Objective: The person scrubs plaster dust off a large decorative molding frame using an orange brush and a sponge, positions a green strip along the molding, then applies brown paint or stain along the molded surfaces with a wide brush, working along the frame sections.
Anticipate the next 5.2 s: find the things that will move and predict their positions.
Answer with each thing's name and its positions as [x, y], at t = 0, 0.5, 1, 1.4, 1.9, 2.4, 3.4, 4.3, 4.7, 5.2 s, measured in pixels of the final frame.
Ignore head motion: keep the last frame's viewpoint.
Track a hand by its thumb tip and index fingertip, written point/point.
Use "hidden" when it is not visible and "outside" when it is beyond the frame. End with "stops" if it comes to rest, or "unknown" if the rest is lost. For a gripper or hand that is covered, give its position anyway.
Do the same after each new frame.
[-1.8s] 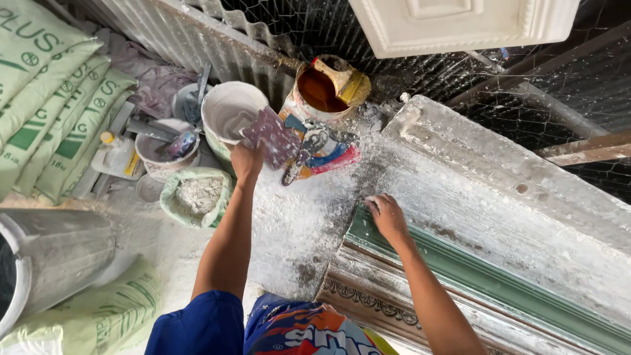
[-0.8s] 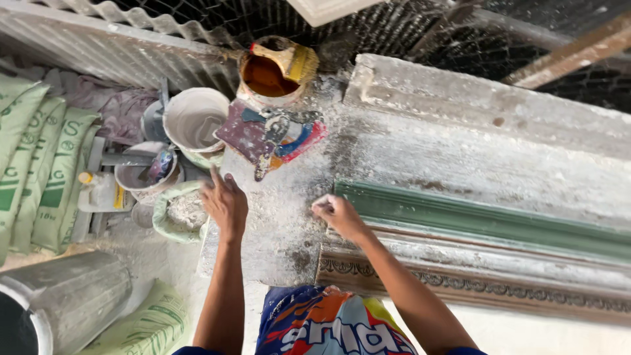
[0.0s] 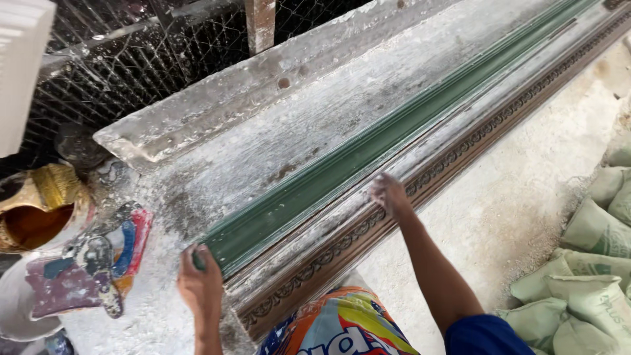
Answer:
long green molding strip: [394, 133] [400, 107] [353, 91] [355, 98] [390, 114] [377, 101] [363, 100] [333, 105] stops
plain brown molding strip: [404, 153] [404, 153] [404, 153] [404, 153] [404, 153] [404, 153] [404, 153] [388, 146] [368, 158] [362, 162]
left hand: [200, 246]/[196, 246] [166, 230]/[160, 246] [347, 145]/[338, 150] [341, 144]/[341, 141] [269, 201]/[275, 172] [277, 173]/[282, 148] [280, 174]/[265, 147] [205, 235]/[191, 246] [199, 261]/[197, 270] [175, 262]/[180, 268]
right hand: [381, 169]/[378, 167] [412, 87]/[414, 97] [369, 58]/[373, 69] [373, 65]/[374, 75] [409, 94]/[407, 105] [415, 71]/[419, 80] [399, 77]/[390, 91] [398, 152]/[398, 149] [369, 174]/[366, 183] [363, 177]/[354, 182]

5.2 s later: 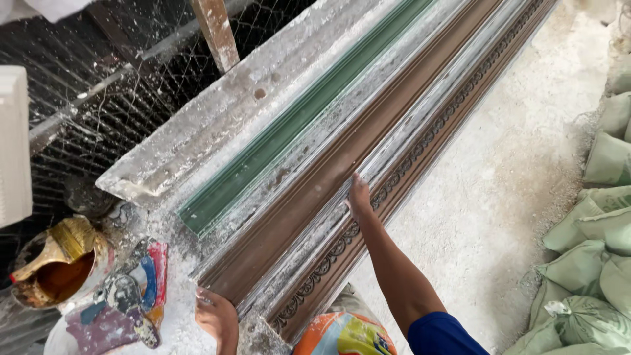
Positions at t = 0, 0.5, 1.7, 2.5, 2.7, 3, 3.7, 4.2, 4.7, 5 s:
plain brown molding strip: [350, 148] [346, 150] [298, 186] stops
ornate brown molding strip: [409, 166] [409, 166] [391, 183] [340, 232] stops
wide paintbrush: [57, 248] [57, 248] [57, 248] [57, 248] [57, 248] [57, 248] [57, 248] [57, 248] [57, 248] [63, 235]
left hand: [198, 284]/[204, 289] [224, 263]/[226, 278] [288, 320]/[284, 337] [221, 329]/[210, 319] outside/[207, 343] outside outside outside/[143, 352] [56, 277]/[38, 276] [44, 235]/[41, 248]
right hand: [356, 162]/[349, 170] [356, 175]/[358, 191] [370, 229]/[383, 215] [230, 312]/[216, 289] outside outside outside [175, 324]/[169, 329] [177, 304]/[163, 288] [172, 308]/[153, 291]

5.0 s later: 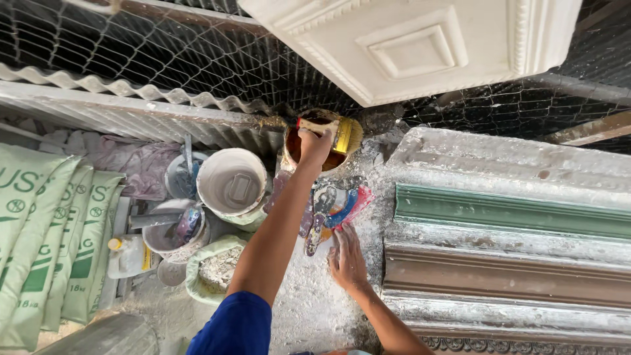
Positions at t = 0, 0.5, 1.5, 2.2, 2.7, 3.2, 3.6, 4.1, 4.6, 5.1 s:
wide paintbrush: [333, 131] [309, 124] [306, 137] [303, 141] [296, 140] [283, 140] [210, 281] outside outside outside
left hand: [332, 122]/[310, 123] [317, 129]/[309, 118] [316, 143]/[315, 133] [314, 144]/[313, 133] [308, 147]/[305, 134] [284, 141]/[280, 130] [204, 286]/[191, 269] outside outside outside
right hand: [333, 247]/[339, 225] [331, 251]/[337, 231] [329, 249]/[334, 230] [328, 250]/[333, 230] [329, 248]/[333, 228] [324, 241]/[327, 222] [322, 230]/[322, 212] [319, 311]/[313, 304] outside outside

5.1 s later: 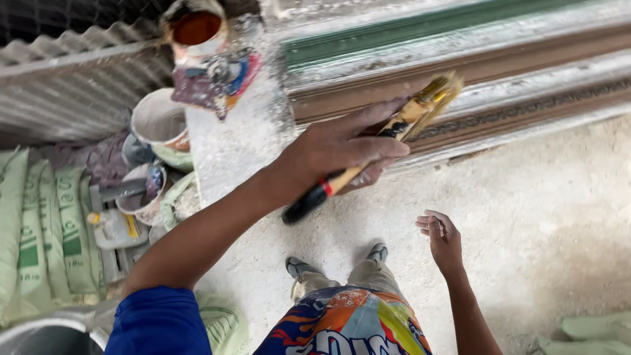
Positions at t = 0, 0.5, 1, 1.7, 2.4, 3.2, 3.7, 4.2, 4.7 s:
wide paintbrush: [385, 136] [514, 112] outside outside outside outside outside outside outside
left hand: [361, 171]/[376, 155] [505, 133]/[521, 123] outside outside outside outside outside outside outside
right hand: [432, 220]/[426, 214] [522, 227]/[513, 221] outside outside outside outside outside outside [604, 54]/[591, 55]

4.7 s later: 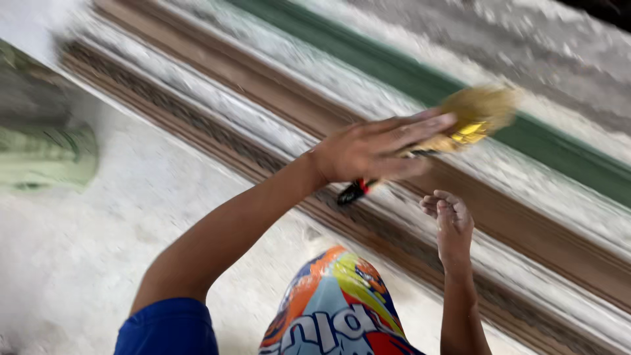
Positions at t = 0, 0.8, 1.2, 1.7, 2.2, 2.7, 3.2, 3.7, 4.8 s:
wide paintbrush: [429, 143] outside outside outside [444, 14] outside outside outside outside
left hand: [402, 159]/[418, 155] outside outside outside [439, 42]/[453, 31] outside outside outside outside
right hand: [443, 202]/[437, 194] [238, 98]/[243, 96] [219, 83]/[225, 81] [251, 143]/[260, 140] [392, 306]/[397, 295] outside outside outside outside

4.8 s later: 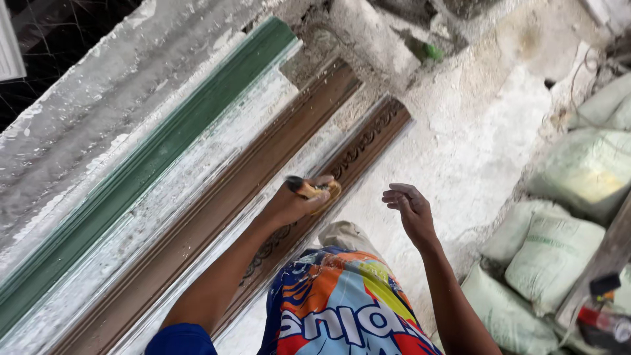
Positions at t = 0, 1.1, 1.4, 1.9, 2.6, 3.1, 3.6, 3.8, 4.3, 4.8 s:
wide paintbrush: [315, 188] [421, 92] [376, 137] [287, 243] outside outside outside outside outside outside
left hand: [326, 196]/[329, 180] [430, 98]/[419, 99] [380, 146]/[382, 141] [289, 253]/[289, 243] outside outside outside outside outside outside
right hand: [399, 194]/[391, 187] [455, 212]/[448, 204] [439, 216]/[431, 208] [355, 260]/[349, 250] outside outside outside outside outside outside

